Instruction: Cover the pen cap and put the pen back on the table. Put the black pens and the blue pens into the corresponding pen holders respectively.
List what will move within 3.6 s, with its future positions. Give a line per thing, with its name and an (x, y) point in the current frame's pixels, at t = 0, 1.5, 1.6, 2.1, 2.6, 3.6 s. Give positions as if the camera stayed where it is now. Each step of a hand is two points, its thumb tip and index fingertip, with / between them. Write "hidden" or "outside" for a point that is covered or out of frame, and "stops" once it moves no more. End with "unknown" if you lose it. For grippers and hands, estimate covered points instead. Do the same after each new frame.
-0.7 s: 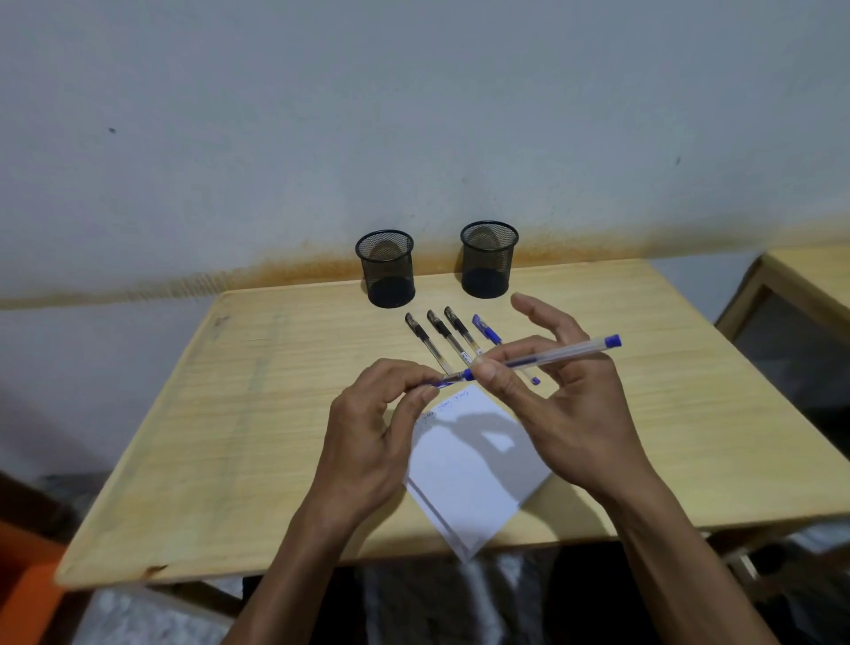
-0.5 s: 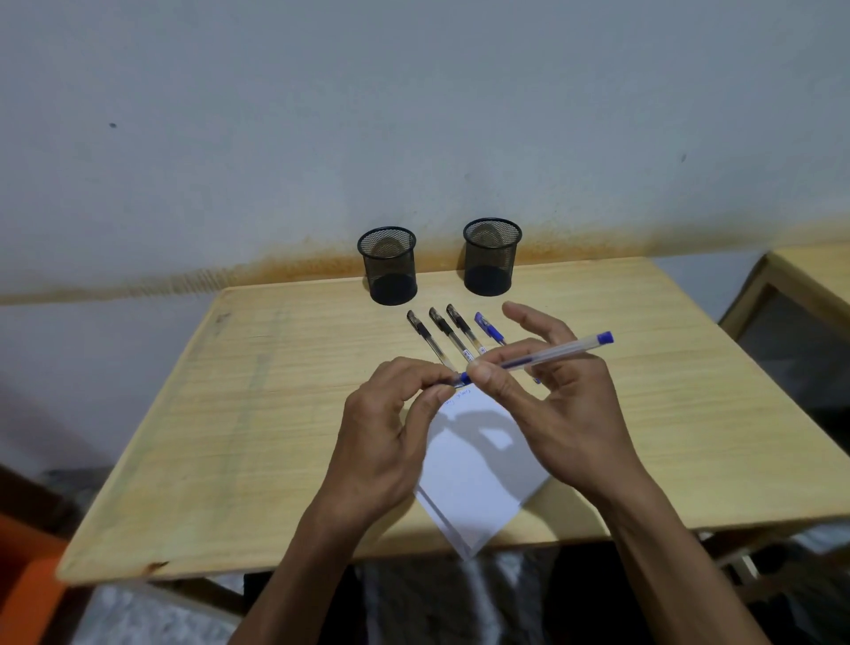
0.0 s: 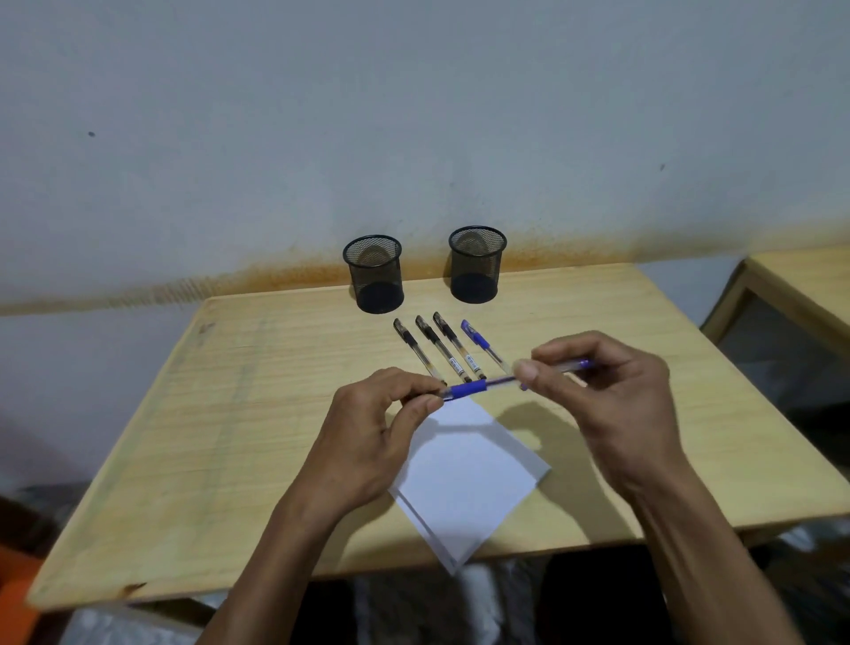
blue pen with clear barrel: (510, 378) (506, 347) (508, 350) (507, 348) (507, 317) (510, 244)
blue pen with clear barrel: (493, 354) (493, 354) (493, 354) (503, 347) (505, 317) (505, 231)
bunch of three black pens: (442, 350) (442, 350) (442, 350) (446, 348) (416, 309) (341, 247)
left hand: (433, 394)/(445, 387) (395, 374)/(380, 364) (396, 362)/(381, 385) (460, 344)/(430, 336) (418, 315)/(414, 311) (336, 227)/(335, 226)
right hand: (523, 376)/(535, 363) (503, 325)/(510, 338) (508, 316)/(520, 321) (498, 352)/(508, 325) (499, 329)/(506, 333) (505, 214)/(489, 232)

